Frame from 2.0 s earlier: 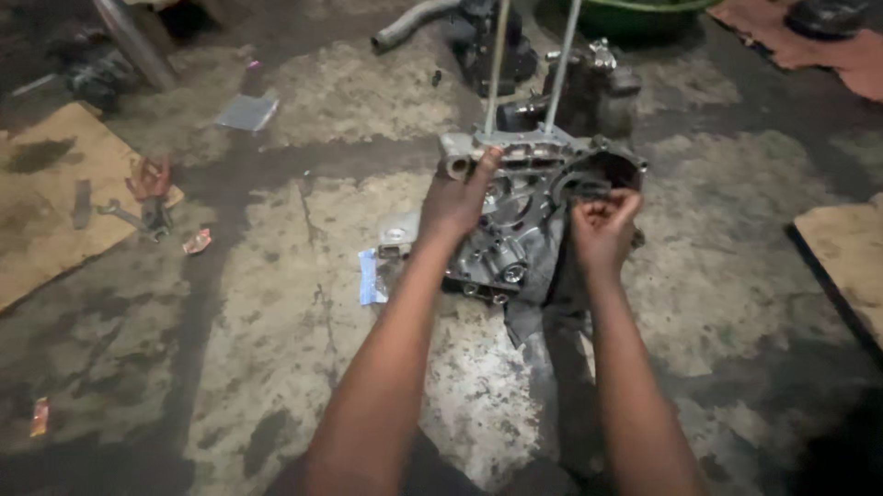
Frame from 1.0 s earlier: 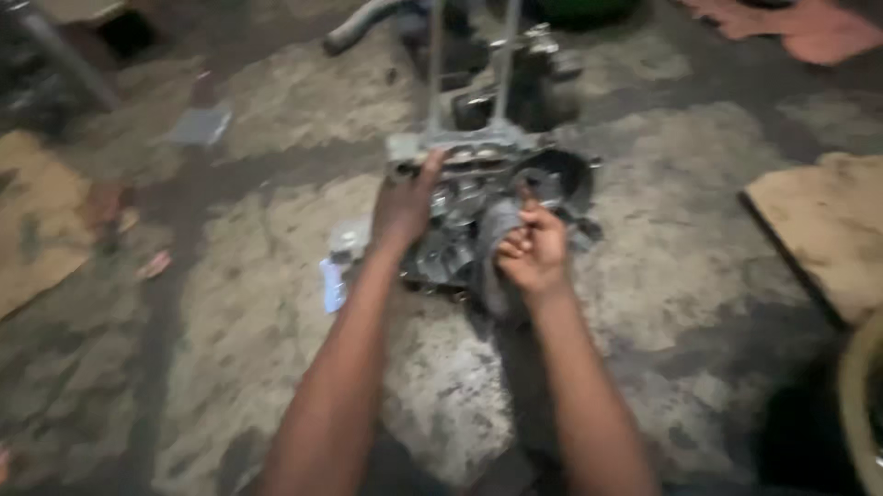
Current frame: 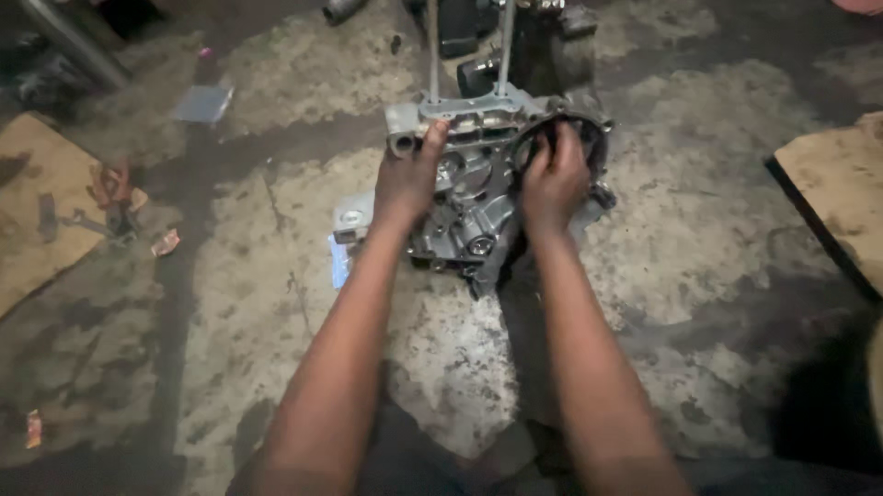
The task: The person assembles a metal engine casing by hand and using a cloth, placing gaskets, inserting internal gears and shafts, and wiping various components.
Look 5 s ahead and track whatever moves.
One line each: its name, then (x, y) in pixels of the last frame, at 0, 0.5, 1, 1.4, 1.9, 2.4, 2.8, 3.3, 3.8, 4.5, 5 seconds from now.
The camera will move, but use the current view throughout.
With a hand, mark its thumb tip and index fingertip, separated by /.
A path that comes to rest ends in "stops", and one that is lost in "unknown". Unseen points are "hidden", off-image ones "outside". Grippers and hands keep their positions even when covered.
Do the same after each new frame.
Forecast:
grey cloth rag: (508, 237) (516, 231) (617, 245) (578, 253) (580, 266) (569, 262) (560, 244) (522, 243) (543, 217) (563, 244) (565, 251)
right hand: (542, 145)/(555, 122) (547, 210)/(544, 186) (694, 239)/(669, 205) (526, 210)/(528, 203) (522, 224)/(523, 199) (547, 211)/(554, 216) (596, 212)/(590, 199) (554, 208)/(555, 212) (599, 148)/(611, 147) (496, 210)/(510, 157) (498, 215)/(502, 190)

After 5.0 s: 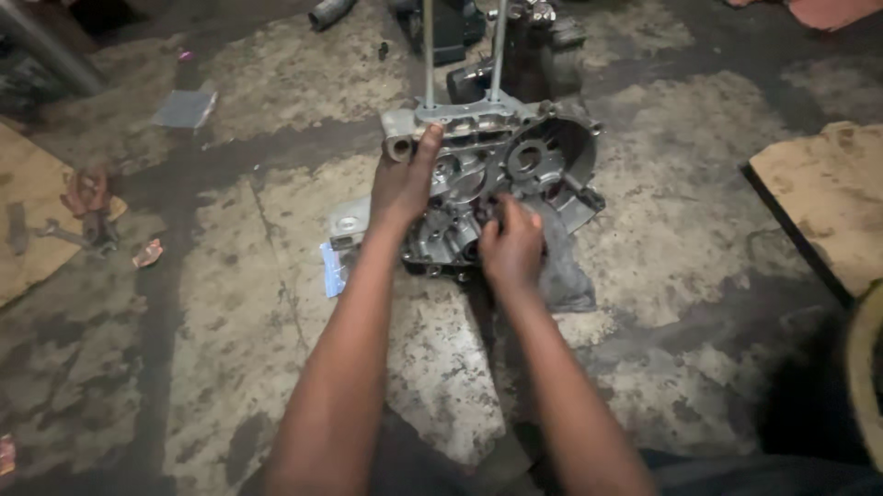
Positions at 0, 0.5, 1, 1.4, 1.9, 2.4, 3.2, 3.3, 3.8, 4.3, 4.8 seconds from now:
grey cloth rag: (559, 262) (520, 282) (561, 252) (535, 229) (577, 235) (577, 246) (547, 198) (547, 217) (536, 268) (665, 309) (597, 252)
right hand: (494, 225)/(499, 201) (500, 243)/(503, 249) (516, 202)/(528, 168) (568, 188)/(570, 174) (529, 200)/(564, 165) (522, 207)/(528, 190) (575, 179)/(576, 180) (585, 185)/(584, 186) (581, 241)/(572, 242) (687, 262)/(689, 269) (708, 227)/(691, 220)

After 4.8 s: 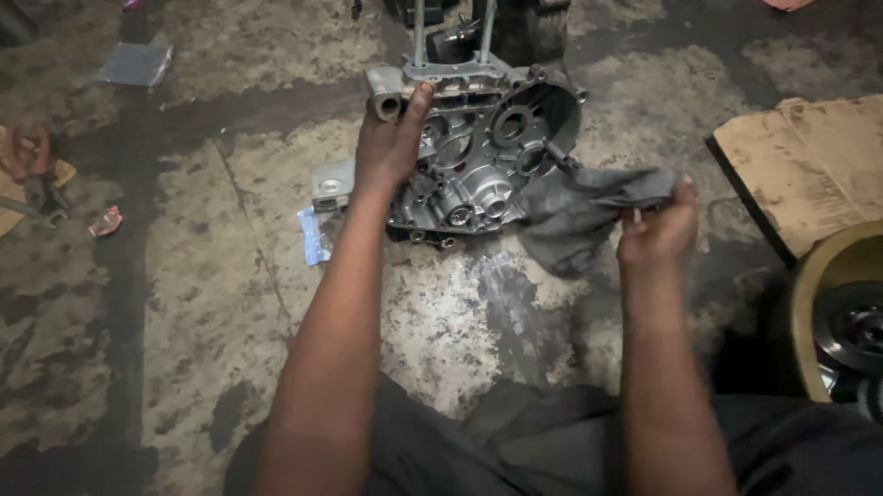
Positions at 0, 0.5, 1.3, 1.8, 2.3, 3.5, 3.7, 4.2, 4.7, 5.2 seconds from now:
grey cloth rag: (579, 214) (558, 180) (626, 70) (577, 118) (591, 128) (655, 169) (692, 169) (665, 249) (570, 243) (573, 251)
left hand: (427, 89)/(403, 87) (428, 80)/(391, 84) (424, 72)/(390, 77) (437, 76)/(391, 83) (434, 76)/(406, 80) (434, 82)/(397, 89) (436, 86)/(420, 89) (434, 84)/(409, 87) (439, 85)/(425, 86) (441, 89)/(423, 87)
right hand: (686, 186)/(670, 179) (530, 211)/(560, 180) (574, 133)/(574, 112) (544, 149)/(555, 147) (574, 160)/(572, 173) (736, 173)/(711, 141) (719, 149)/(703, 135) (623, 179)/(625, 182) (587, 174)/(602, 179) (558, 201)/(565, 162)

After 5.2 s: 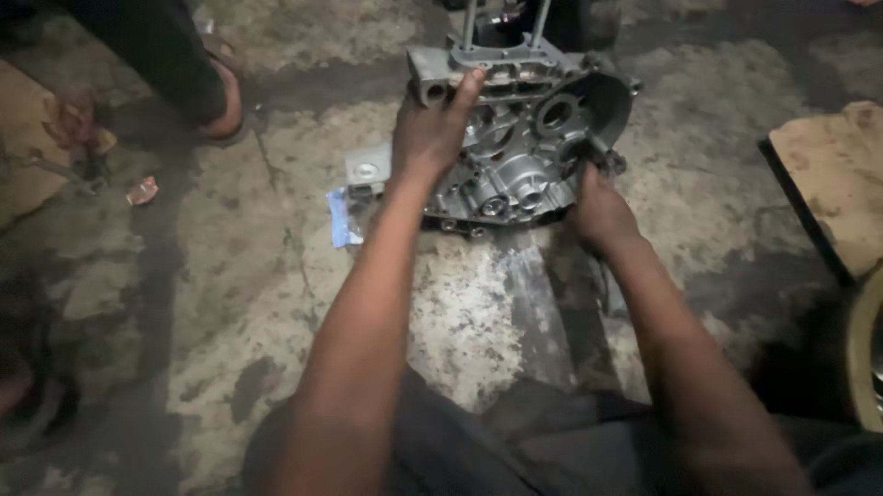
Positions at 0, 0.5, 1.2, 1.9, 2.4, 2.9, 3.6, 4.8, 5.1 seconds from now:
grey cloth rag: (590, 255) (581, 224) (619, 265) (566, 181) (575, 226) (621, 219) (616, 239) stops
left hand: (479, 78)/(457, 75) (479, 81)/(444, 75) (477, 81)/(446, 74) (481, 80)/(446, 65) (476, 85)/(445, 80) (485, 83)/(448, 69) (487, 89)/(445, 75) (484, 78)/(440, 72) (487, 74)/(430, 69)
right hand: (581, 203)/(591, 164) (571, 212)/(584, 188) (570, 212)/(574, 183) (564, 207)/(563, 188) (592, 199)/(575, 205) (575, 209)/(582, 176) (565, 192)/(577, 181) (551, 210)/(573, 161) (551, 200)/(562, 171)

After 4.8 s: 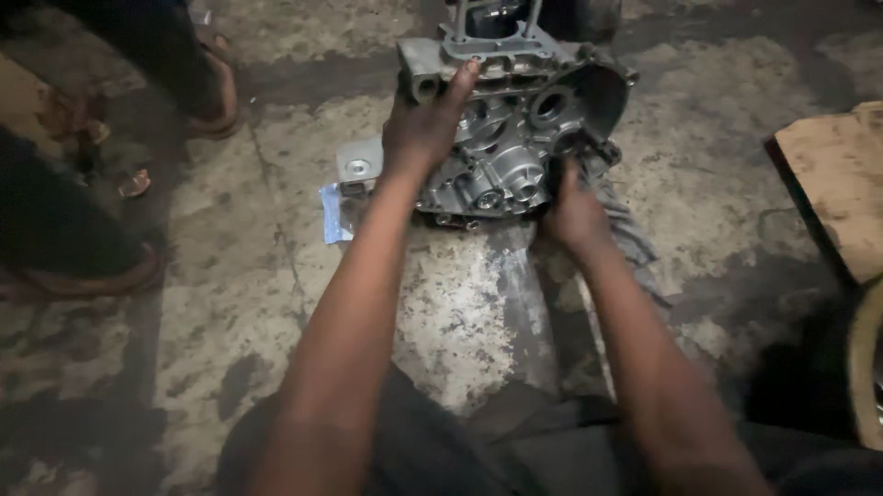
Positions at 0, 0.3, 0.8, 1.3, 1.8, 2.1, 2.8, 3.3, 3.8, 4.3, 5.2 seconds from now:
grey cloth rag: (621, 227) (621, 231) (609, 229) (577, 176) (619, 225) (604, 245) (615, 255) (618, 238) (613, 262) (607, 253) (581, 225)
left hand: (473, 70)/(432, 64) (476, 65)/(421, 61) (478, 66)/(435, 57) (469, 65)/(438, 59) (476, 62)/(428, 61) (473, 69)/(424, 69) (472, 71)/(439, 74) (469, 74)/(432, 74) (475, 74)/(416, 69) (476, 71)/(398, 63) (476, 74)/(412, 64)
right hand: (552, 207)/(575, 156) (552, 196)/(564, 166) (540, 204)/(552, 159) (590, 168)/(597, 162) (567, 195)/(570, 185) (528, 220)/(541, 188) (527, 225)/(529, 202) (546, 224)/(539, 214) (527, 213)/(530, 201) (655, 205)/(676, 210) (611, 259)/(629, 257)

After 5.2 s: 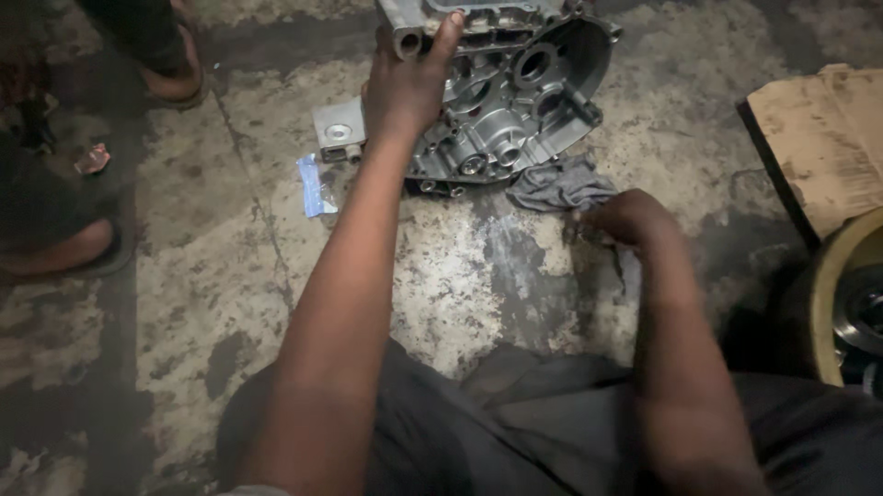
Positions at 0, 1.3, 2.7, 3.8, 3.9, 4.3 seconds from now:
grey cloth rag: (566, 190) (573, 187) (586, 184) (558, 193) (568, 198) (561, 191)
left hand: (457, 23)/(388, 16) (451, 23)/(415, 25) (454, 16)/(407, 16) stops
right hand: (595, 223)/(613, 220) (618, 97)/(622, 112) (619, 143)/(616, 136) (606, 188)/(596, 218) (658, 178)/(638, 197) (619, 169)/(593, 173)

